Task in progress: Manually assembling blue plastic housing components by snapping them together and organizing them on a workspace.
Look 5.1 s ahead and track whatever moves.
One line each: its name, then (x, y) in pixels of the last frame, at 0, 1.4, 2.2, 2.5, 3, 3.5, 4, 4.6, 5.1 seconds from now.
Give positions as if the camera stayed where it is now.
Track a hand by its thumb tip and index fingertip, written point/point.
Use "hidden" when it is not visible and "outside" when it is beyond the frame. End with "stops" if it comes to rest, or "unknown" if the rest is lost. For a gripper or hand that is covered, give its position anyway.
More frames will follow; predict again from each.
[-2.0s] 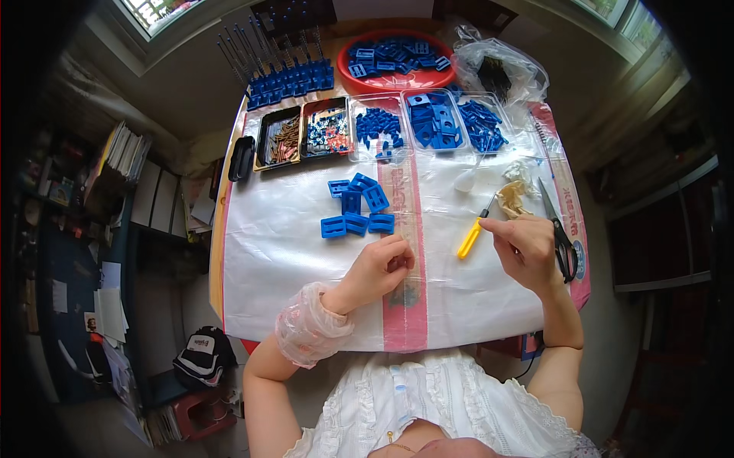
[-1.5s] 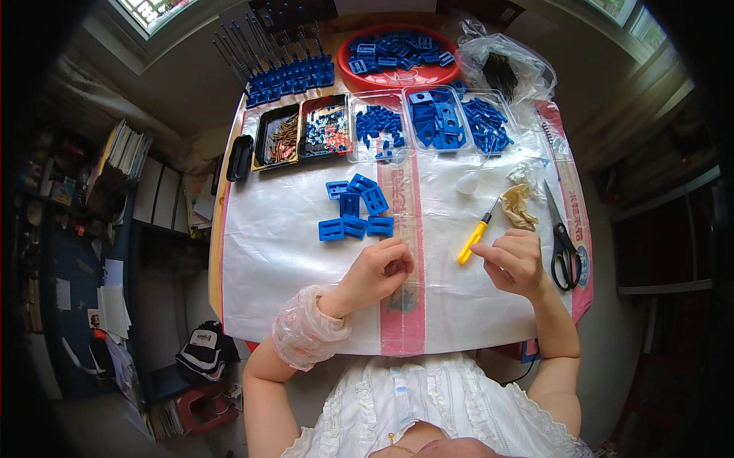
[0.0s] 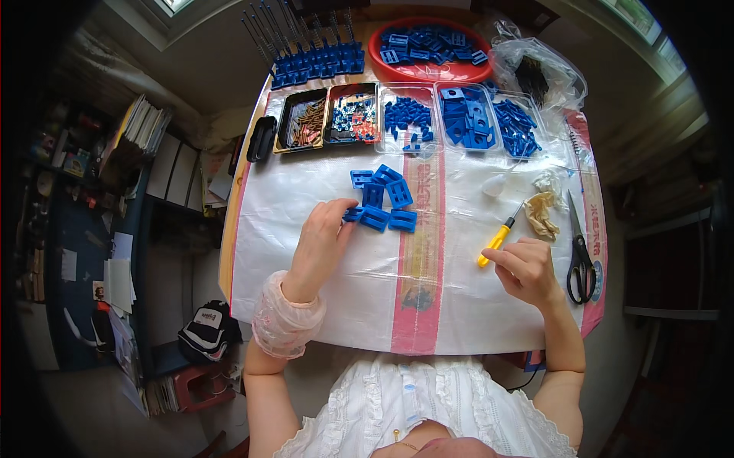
blue plastic housing: (352, 214) (321, 207) (321, 207) (321, 207) (323, 208) hidden hidden (315, 210) (315, 210)
blue plastic housing: (374, 219) (378, 220) (358, 235) (349, 220) (344, 217) (336, 207) stops
blue plastic housing: (361, 179) (361, 179) (361, 179) (361, 179) (361, 179) (361, 179) (355, 171) (363, 246) hidden
left hand: (351, 226)/(353, 203) (370, 233)/(377, 209) (357, 240)/(365, 217) (348, 237)/(356, 215) (347, 232)/(350, 205) (346, 205)/(350, 181) (344, 172)/(347, 164) (359, 236)/(365, 232) (394, 228)/(406, 215)

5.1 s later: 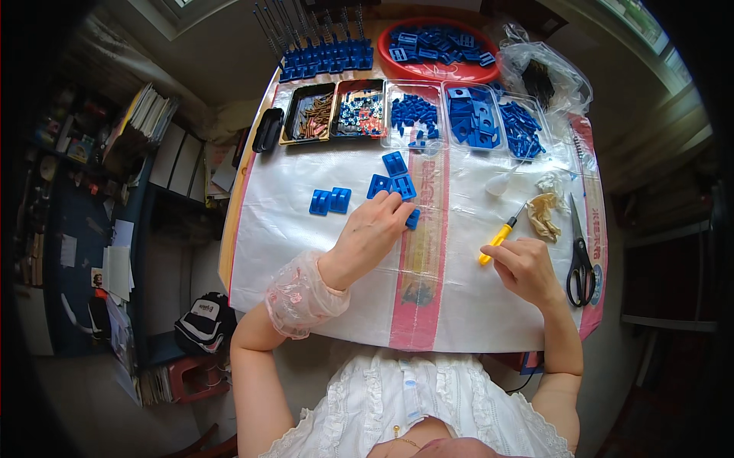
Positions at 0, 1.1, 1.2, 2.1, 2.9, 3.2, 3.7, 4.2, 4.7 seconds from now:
blue plastic housing: (411, 218) (387, 244) (387, 244) (335, 222) stops
blue plastic housing: (378, 187) (378, 187) (378, 187) (378, 187) (378, 187) (378, 187) (378, 187) (373, 189) (383, 209)
blue plastic housing: hidden (367, 241) (367, 241) (317, 223) stops
left hand: (397, 223)/(409, 210) (367, 257)/(379, 228) (375, 255)/(390, 225) (335, 240)/(338, 205) (331, 239)/(320, 194) (329, 235)/(320, 189) (366, 198)/(364, 174) (363, 190)/(366, 185) (372, 204)/(379, 205)

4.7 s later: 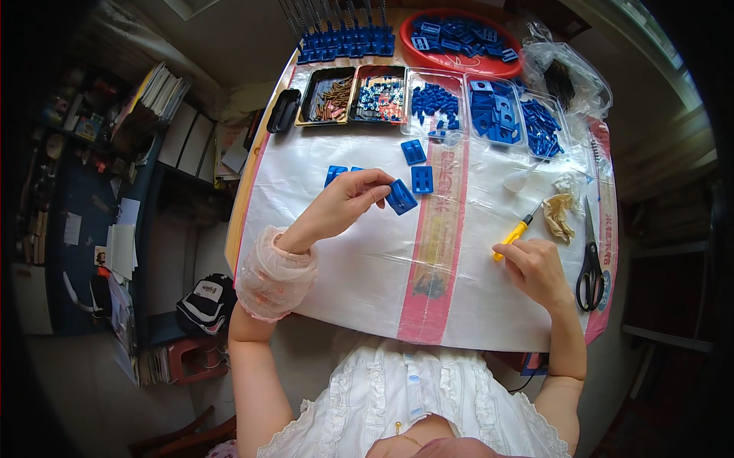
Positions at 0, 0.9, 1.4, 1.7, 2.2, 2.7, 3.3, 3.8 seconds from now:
blue plastic housing: (351, 207) (351, 207) (351, 205) (351, 204) (361, 219) (363, 233) (517, 250) (528, 255)
blue plastic housing: (400, 197) (376, 233) (386, 225) (385, 211) stops
left hand: (389, 191)/(395, 193) (369, 283)/(376, 278) (374, 236)/(389, 219) (342, 212)/(352, 190) (352, 233)/(361, 209) (353, 246)/(365, 228) (506, 247)/(515, 222) (441, 47)/(453, 38)
right hand: (507, 258)/(501, 251) (505, 259)/(501, 250) (509, 257)/(501, 250) (509, 260)/(503, 251) (507, 258)/(501, 251) (502, 265)/(495, 256) (509, 266)/(518, 239) (524, 272)/(531, 243)

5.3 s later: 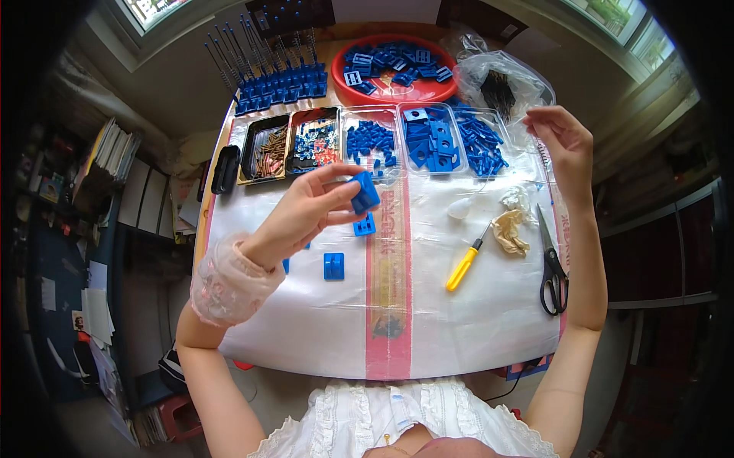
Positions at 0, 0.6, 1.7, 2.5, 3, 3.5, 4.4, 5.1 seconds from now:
blue plastic housing: (334, 266) (334, 266) (334, 266) (334, 266) (334, 266) (334, 266) (319, 264) (316, 266)
blue plastic housing: (364, 192) (399, 300) (393, 290) (319, 285) (312, 295) (312, 276) hidden hidden
left hand: (358, 180)/(369, 172) (391, 307)/(396, 287) (384, 294)/(387, 273) (304, 283)/(312, 275) (300, 303)/(299, 291) (310, 298)/(313, 275) (322, 279)/(332, 252) (349, 224)/(355, 213)
right hand: (529, 126)/(522, 114) (404, 323)/(394, 278) (402, 319)/(402, 286) (401, 334)/(393, 331) stops

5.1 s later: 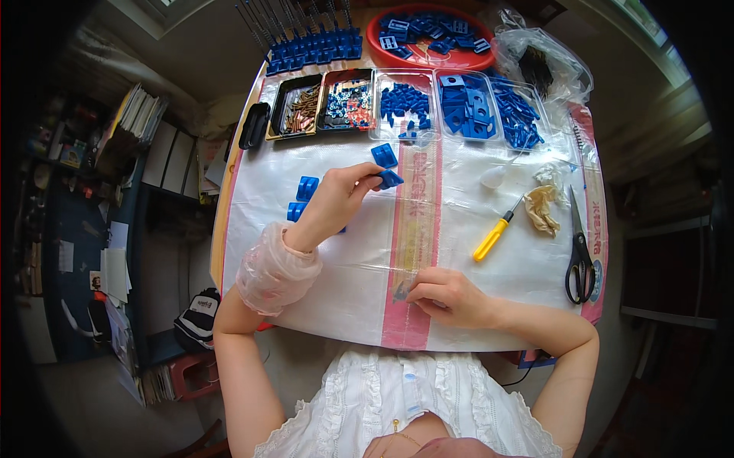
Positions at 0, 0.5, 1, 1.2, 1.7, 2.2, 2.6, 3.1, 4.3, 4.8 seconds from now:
blue plastic housing: (389, 179) (371, 182) (359, 227) stops
blue plastic housing: (384, 156) (384, 156) (384, 156) (386, 157) (378, 172) (372, 176) (368, 175) (392, 201) (418, 277) (421, 278)
left hand: (378, 184)/(385, 173) (366, 177)/(371, 173) (365, 196)/(368, 186) (377, 173)/(378, 158) (375, 181)/(383, 163) (364, 184)/(376, 166) (362, 186)/(373, 162) (385, 221)/(382, 169) (409, 292)/(407, 237) (406, 294)/(412, 242)
right hand: (420, 302)/(414, 300) (422, 303)/(415, 300) (421, 302)/(415, 301) (421, 301)/(414, 300) (420, 302)/(414, 300) (421, 302)/(415, 300) (421, 302)/(414, 300) (420, 302)/(414, 299) (425, 287)/(419, 255) (430, 282)/(418, 263)

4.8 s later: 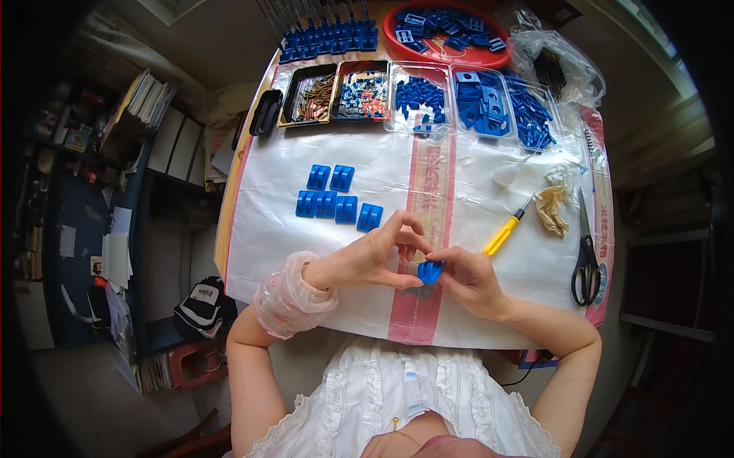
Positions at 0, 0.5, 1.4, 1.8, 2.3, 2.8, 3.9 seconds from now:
blue plastic housing: (430, 271) (453, 273) hidden hidden hidden hidden hidden
blue plastic housing: hidden hidden hidden (482, 41) (465, 44) (611, 47) (432, 249)
left hand: (415, 288)/(423, 234) (416, 285)/(426, 241) (417, 285)/(426, 274) (417, 285)/(427, 275) (417, 285)/(425, 276) (419, 282)/(425, 274) (426, 248)/(433, 233)
right hand: (438, 277)/(428, 256) (461, 275)/(461, 260) (524, 73)/(521, 68) (497, 55)/(489, 51) (485, 47)/(476, 40) (647, 94)/(621, 55) (465, 289)/(444, 255)

